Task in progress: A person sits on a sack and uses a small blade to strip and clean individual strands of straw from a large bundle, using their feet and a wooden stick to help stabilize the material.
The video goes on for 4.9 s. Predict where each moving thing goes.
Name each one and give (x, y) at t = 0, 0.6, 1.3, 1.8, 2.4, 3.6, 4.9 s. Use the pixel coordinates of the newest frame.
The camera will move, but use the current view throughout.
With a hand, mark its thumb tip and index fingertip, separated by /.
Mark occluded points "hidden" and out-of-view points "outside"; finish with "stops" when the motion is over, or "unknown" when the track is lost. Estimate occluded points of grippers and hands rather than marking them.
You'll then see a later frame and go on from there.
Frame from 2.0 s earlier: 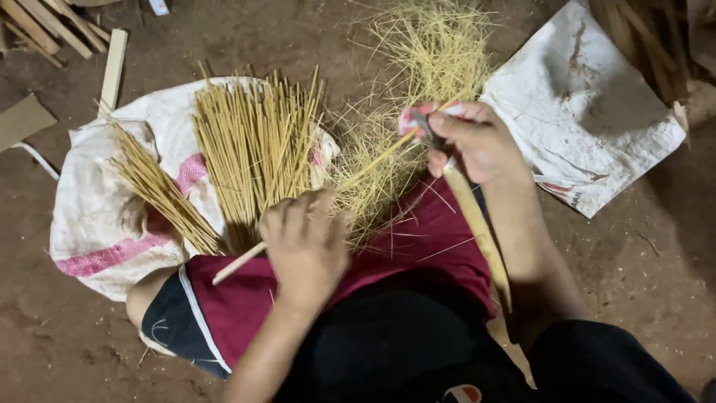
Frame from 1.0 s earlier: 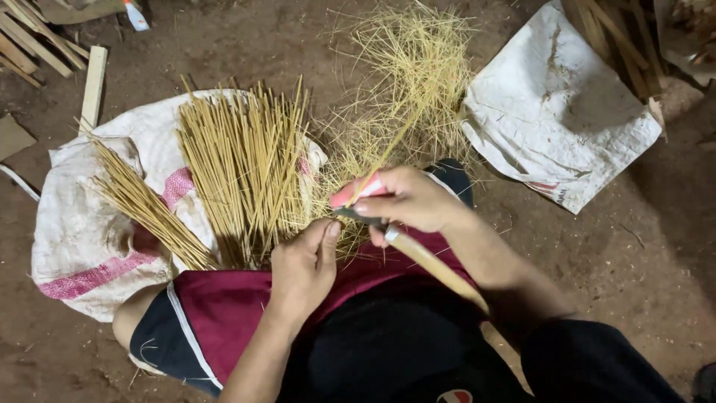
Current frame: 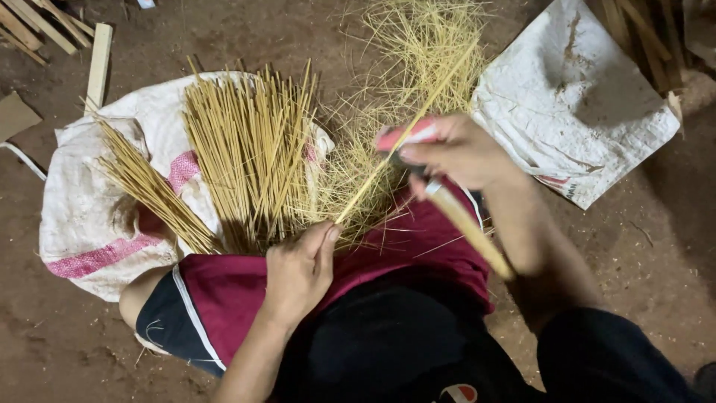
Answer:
knife with long wooden handle: (456, 215) (431, 252) (425, 250) (508, 173) (438, 210) (455, 211) (483, 194)
thin yellow straw stick: (387, 159) (385, 150) (392, 146) (360, 170) (329, 193) (381, 155) (366, 185)
left hand: (334, 232)/(342, 232) (342, 217)/(347, 215) (339, 218)/(340, 215) (296, 241)/(303, 257) (367, 210)/(380, 194) (325, 219)/(324, 215) (330, 238)/(329, 231)
right hand: (408, 156)/(387, 148) (366, 203)/(345, 196) (358, 204)/(336, 195) (485, 45)/(467, 34) (398, 132)/(379, 124) (418, 140)/(397, 119) (449, 114)/(430, 100)

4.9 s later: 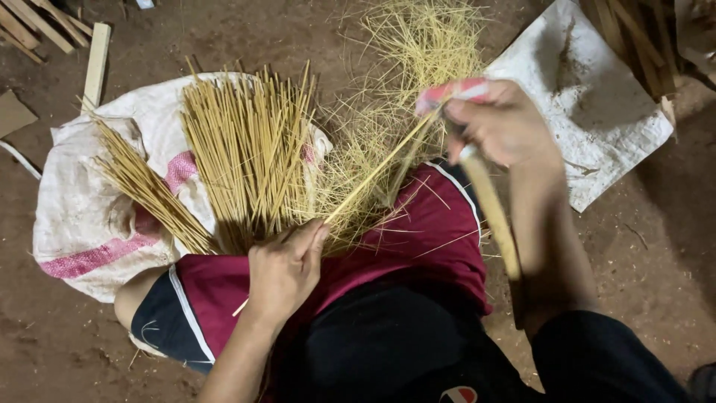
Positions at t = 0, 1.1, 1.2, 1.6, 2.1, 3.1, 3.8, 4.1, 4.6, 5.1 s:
knife with long wooden handle: (484, 190) (422, 222) (438, 214) (437, 236) (449, 239) (349, 210) (275, 221) (295, 200) (381, 207) (386, 221)
thin yellow straw stick: (367, 180) (325, 183) (346, 177) (407, 126) (422, 133) (175, 159) (142, 183) hidden hidden hidden
left hand: (330, 233)/(329, 227) (341, 179)/(356, 178) (376, 215)/(384, 223) (344, 206)/(352, 210) (342, 221)/(342, 218) (227, 221)/(220, 220) (184, 230)/(187, 237) (228, 182)/(233, 200) (288, 191)/(288, 183) (277, 199)/(275, 192)
right hand: (452, 111)/(432, 96) (377, 149)/(364, 148) (392, 134)/(389, 138) (379, 172)/(355, 160) (393, 180)/(370, 173) (254, 152)/(248, 145) (182, 194)/(189, 189) (208, 160)/(205, 162) (320, 146)/(317, 144) (327, 156)/(322, 155)

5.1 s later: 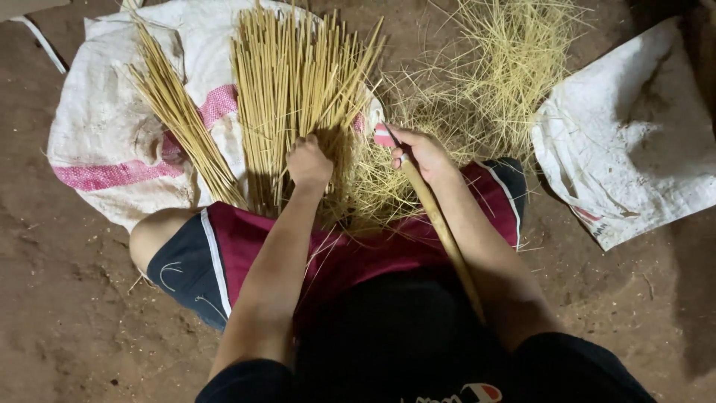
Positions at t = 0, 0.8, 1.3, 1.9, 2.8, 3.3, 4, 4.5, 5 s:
knife with long wooden handle: (434, 215) (510, 248) (634, 222) (634, 225) (560, 259) (609, 235) (570, 245) (569, 242) (618, 227)
thin yellow straw stick: hidden (517, 108) (466, 156) (476, 169) (530, 150) (505, 167) (490, 157) (491, 157) (417, 94)
left hand: (314, 159)/(313, 150) (422, 185)/(421, 174) (376, 231)/(379, 217) (387, 240)/(397, 237) (425, 220)/(440, 225) (396, 241)/(405, 236) (400, 228)/(404, 216) (395, 237)/(403, 239) (367, 223)/(372, 237)
right hand: (392, 131)/(384, 128) (460, 175)/(443, 153) (653, 91)/(646, 83) (653, 92)/(642, 75) (535, 171)/(511, 149) (621, 109)/(598, 102) (554, 141)/(542, 129) (550, 133)/(536, 132) (666, 80)/(652, 60)

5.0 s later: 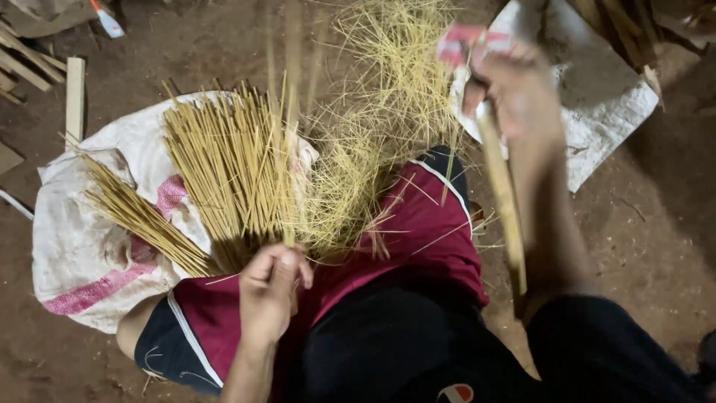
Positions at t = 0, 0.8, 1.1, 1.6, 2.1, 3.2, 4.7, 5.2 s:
knife with long wooden handle: (501, 179) (458, 221) (435, 254) (459, 220) (444, 240) (435, 239) (457, 219) (436, 244)
thin yellow straw stick: (292, 134) (372, 175) (395, 153) (354, 178) (388, 169) (373, 174) (350, 191) (353, 185)
left hand: (293, 257)/(303, 267) (318, 232)/(321, 225) (337, 223)/(342, 219) (314, 232)/(312, 225) (338, 228)/(340, 224) (321, 229)/(322, 224) (314, 234)/(314, 231) (325, 220)/(326, 217)
right hand: (472, 51)/(453, 40) (414, 131)/(404, 117) (371, 199)/(352, 182) (420, 132)/(423, 73) (388, 177)/(368, 165) (382, 183)/(360, 176) (414, 148)/(391, 133) (369, 181)/(347, 178)

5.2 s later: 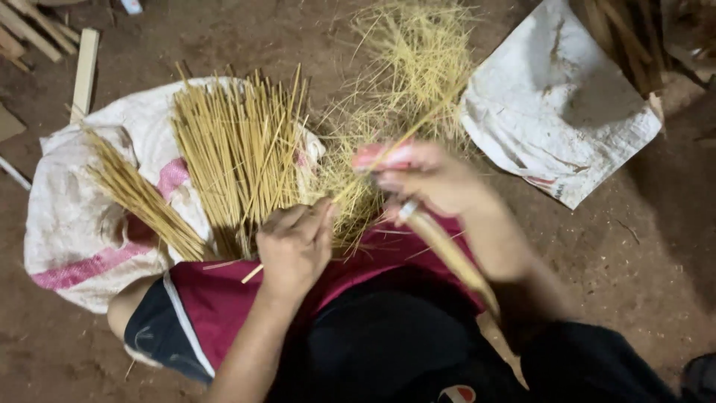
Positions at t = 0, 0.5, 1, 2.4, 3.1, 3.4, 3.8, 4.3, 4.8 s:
knife with long wooden handle: (441, 242) (518, 190) (430, 230) (458, 222) (432, 258) (492, 208) (427, 212) (294, 210) (292, 229)
thin yellow straw stick: (362, 177) (342, 176) (330, 181) (404, 145) (406, 147) (380, 172) (239, 135) (129, 188) hidden
left hand: (330, 209)/(332, 206) (297, 221)/(299, 215) (345, 177)/(356, 166) (327, 221)/(327, 218) (330, 225)/(333, 223) (302, 245)/(305, 243) (252, 231)/(256, 224) (189, 235)/(193, 240) (191, 230)/(187, 237)
right hand: (380, 173)/(358, 169) (515, 60)/(495, 63) (384, 151)/(364, 141) (409, 154)/(392, 139) (371, 206)/(354, 196) (461, 116)/(448, 108) (373, 133)/(357, 118) (189, 177)/(189, 167) (198, 201)/(203, 196)

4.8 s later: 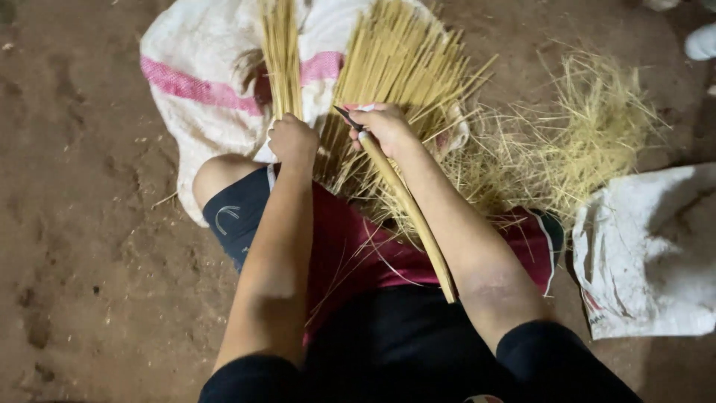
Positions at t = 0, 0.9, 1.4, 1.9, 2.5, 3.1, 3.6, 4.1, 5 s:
knife with long wooden handle: (403, 196) (482, 249) (505, 256) (605, 321) (634, 345) (654, 356) (644, 347) (674, 336) (654, 344)
thin yellow straw stick: hidden hidden (469, 97) (628, 204) (658, 229) (671, 216) (667, 230) (626, 243) (622, 228)
left hand: (300, 124)/(291, 127) (370, 141)/(371, 134) (426, 131)/(426, 126) (521, 221)/(522, 217) (530, 252)/(510, 265) (516, 240)/(526, 246) (532, 250)/(533, 262) (510, 258)/(509, 259) (518, 243)/(520, 233)
right hand: (348, 111)/(348, 107) (470, 162)/(462, 157) (497, 160)/(489, 149) (587, 233)/(580, 207) (605, 267)/(595, 241) (642, 254)/(632, 235) (629, 262)/(615, 238) (703, 232)/(681, 221) (634, 241)/(638, 213)

